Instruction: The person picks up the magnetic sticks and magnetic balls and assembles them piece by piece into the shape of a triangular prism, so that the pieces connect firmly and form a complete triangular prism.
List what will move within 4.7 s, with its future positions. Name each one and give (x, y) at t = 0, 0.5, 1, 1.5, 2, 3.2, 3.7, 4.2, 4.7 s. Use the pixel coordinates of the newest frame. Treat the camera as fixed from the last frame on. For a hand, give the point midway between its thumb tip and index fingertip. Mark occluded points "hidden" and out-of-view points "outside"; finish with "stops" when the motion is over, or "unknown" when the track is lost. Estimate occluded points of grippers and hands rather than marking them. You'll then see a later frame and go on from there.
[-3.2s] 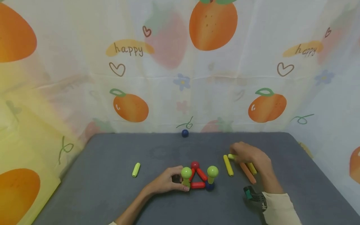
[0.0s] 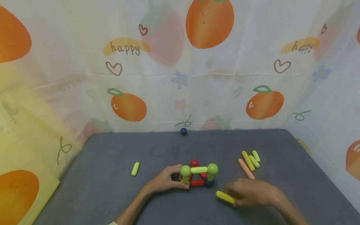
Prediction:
magnetic stick-and-ball frame with red triangular base: (198, 176) (198, 176) (198, 175) (197, 174) (197, 174) (200, 168) (192, 164) (195, 163) (195, 163)
short light green magnetic stick: (199, 169) (199, 169) (199, 169) (198, 167) (198, 167) (199, 163) (190, 155) (195, 148) (194, 150)
long yellow magnetic stick: (226, 198) (197, 185) (198, 179) (197, 177) (199, 176) (198, 171) (191, 162) (195, 156) (194, 157)
left hand: (183, 182) (184, 182) (183, 181) (184, 181) (184, 180) (182, 171) (187, 169) (184, 161) (185, 162)
right hand: (222, 202) (194, 188) (199, 185) (199, 183) (202, 183) (202, 182) (190, 187) (193, 183) (221, 154)

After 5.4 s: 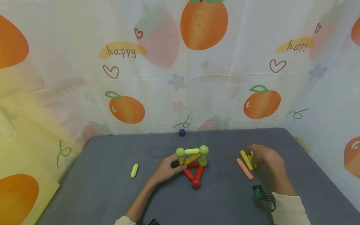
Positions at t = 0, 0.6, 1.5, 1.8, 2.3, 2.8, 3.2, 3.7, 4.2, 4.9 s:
short light green magnetic stick: (251, 160) (248, 156) (195, 176) stops
dark blue magnetic ball: (182, 133) (182, 133) (182, 133) (182, 133) (182, 133) (182, 133) (193, 134) (211, 137) (197, 167) (196, 169)
right hand: (246, 159) (242, 158) (191, 180) (191, 181) (197, 156) (183, 134) (191, 140) (204, 140) (191, 171) (190, 173)

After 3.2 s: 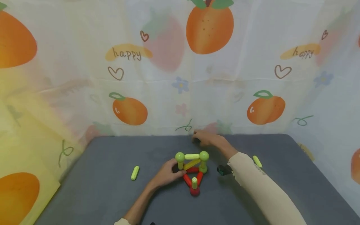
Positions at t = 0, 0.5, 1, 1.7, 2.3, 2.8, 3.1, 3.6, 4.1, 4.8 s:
dark blue magnetic ball: (196, 137) (214, 141) (199, 171) (197, 173) stops
short light green magnetic stick: (257, 161) (257, 161) (257, 161) (257, 161) (257, 161) (258, 160) (225, 154) (203, 163) stops
right hand: (193, 143) (207, 144) (193, 174) (191, 177) (249, 156) (256, 160) (222, 155) (199, 163) (198, 163) (199, 166)

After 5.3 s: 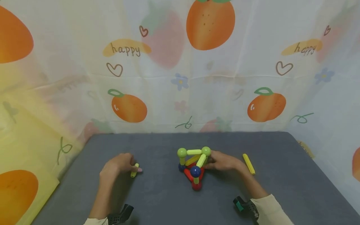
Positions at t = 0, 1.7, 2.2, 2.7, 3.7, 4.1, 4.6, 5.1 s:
magnetic stick-and-ball frame with red triangular base: (195, 167) (195, 166) (197, 164) (197, 159) stops
short light green magnetic stick: (194, 152) (193, 151) (192, 151) (190, 149) (190, 150) (190, 150) (190, 150) (193, 144)
short light green magnetic stick: (196, 180) (197, 180) (207, 174) (209, 165) hidden hidden hidden (206, 166)
dark blue magnetic ball: (196, 171) (197, 171) (208, 166) (209, 157) (210, 157) (210, 157) (210, 157) (207, 158)
short light green magnetic stick: (201, 161) (201, 160) (204, 155) (202, 149) stops
short light green magnetic stick: (134, 170) (189, 162) (195, 162) (197, 158) (198, 158) (198, 158) (198, 158) (195, 154)
long salmon pink magnetic stick: (247, 171) (247, 171) (247, 171) (232, 175) (194, 172) (190, 167) (193, 166) (192, 162)
left hand: (134, 168) (183, 157) (186, 170) (187, 172) (188, 169) (187, 170) (186, 171) (181, 165)
right hand: (198, 164) (197, 160) (223, 159) (237, 179) (196, 176) (193, 171) (203, 178) (205, 174)

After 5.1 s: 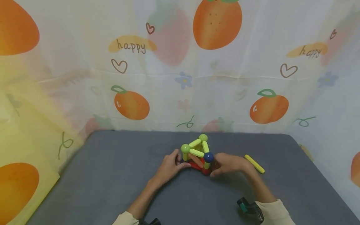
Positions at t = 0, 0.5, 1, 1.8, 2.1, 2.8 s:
short light green magnetic stick: (195, 143) (205, 145) stops
short light green magnetic stick: (207, 166) (188, 162) stops
dark blue magnetic ball: (209, 157) (188, 154) stops
short light green magnetic stick: (206, 147) (201, 153) stops
short light green magnetic stick: (197, 153) (193, 145) stops
long yellow magnetic stick: (255, 164) (255, 164) (253, 163) (200, 168) (198, 163) (198, 159)
right hand: (206, 174) (218, 184) (252, 166) (199, 175) (198, 169) (204, 165)

